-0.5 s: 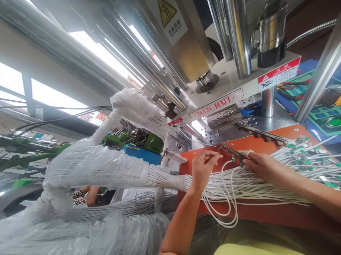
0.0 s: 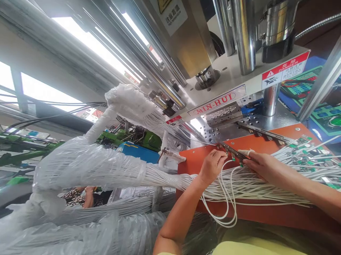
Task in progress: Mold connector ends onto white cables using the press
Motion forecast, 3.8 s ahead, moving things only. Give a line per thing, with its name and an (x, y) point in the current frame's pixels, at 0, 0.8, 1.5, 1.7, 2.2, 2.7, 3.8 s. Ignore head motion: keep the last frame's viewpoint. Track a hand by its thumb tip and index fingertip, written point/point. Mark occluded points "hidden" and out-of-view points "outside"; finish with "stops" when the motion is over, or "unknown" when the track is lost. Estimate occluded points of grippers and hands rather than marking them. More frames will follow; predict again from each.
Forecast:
left hand: (225, 157)/(227, 158) (225, 157)/(228, 158) (226, 156)/(231, 157) (226, 156)/(229, 155) (217, 147)/(217, 144) (219, 148)/(216, 150) (220, 150)/(220, 153)

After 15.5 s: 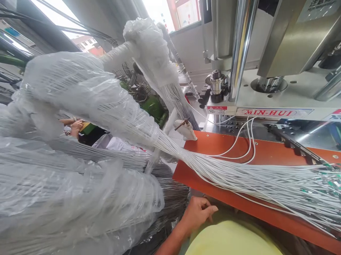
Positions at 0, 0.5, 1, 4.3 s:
bunch of white connector cables: hidden hidden (238, 161) (255, 211)
left hand: (217, 207)/(213, 216) (225, 169)/(226, 168) (230, 158)/(224, 162) (322, 243)/(290, 185)

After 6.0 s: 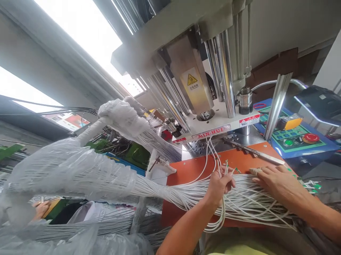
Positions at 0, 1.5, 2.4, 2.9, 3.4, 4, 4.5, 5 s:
metal connector fixture bar: (254, 152) (247, 154) (246, 158) (250, 159) (252, 157) (251, 157) stops
bunch of white connector cables: (221, 204) (229, 201) (228, 199) (224, 196) (224, 196) (224, 195) (225, 192) (222, 192)
left hand: (236, 172)/(235, 172) (243, 173)/(246, 174) (244, 171)/(245, 168) (240, 159)/(236, 163) (240, 168)/(236, 170) (240, 165)/(235, 167) (241, 162)/(234, 164) (227, 155)/(228, 158)
right hand: (255, 180)/(251, 174) (248, 168)/(241, 163) (242, 171)/(242, 166) (243, 171)/(241, 163) (243, 171)/(245, 169) (242, 171)/(248, 172) (242, 169)/(245, 168) (243, 170)/(243, 161)

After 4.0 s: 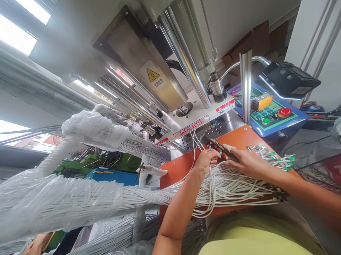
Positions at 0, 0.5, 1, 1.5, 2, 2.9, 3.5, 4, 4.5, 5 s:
bunch of white connector cables: (212, 188) (212, 185) (210, 185) stops
left hand: (222, 155)/(219, 158) (223, 152)/(218, 155) (210, 147)/(212, 150) (214, 148)/(211, 151) (219, 149)/(218, 151) (218, 149)/(216, 150) (206, 135)/(206, 141) (209, 145)/(211, 144) (211, 146)/(214, 147) (211, 145)/(214, 145)
right hand: (226, 160)/(232, 159) (225, 159)/(229, 155) (226, 159)/(226, 150) (227, 159)/(225, 145) (227, 159)/(226, 150) (226, 159)/(227, 154) (227, 159)/(226, 151) (226, 158)/(225, 150) (227, 158)/(224, 151) (226, 158)/(228, 155)

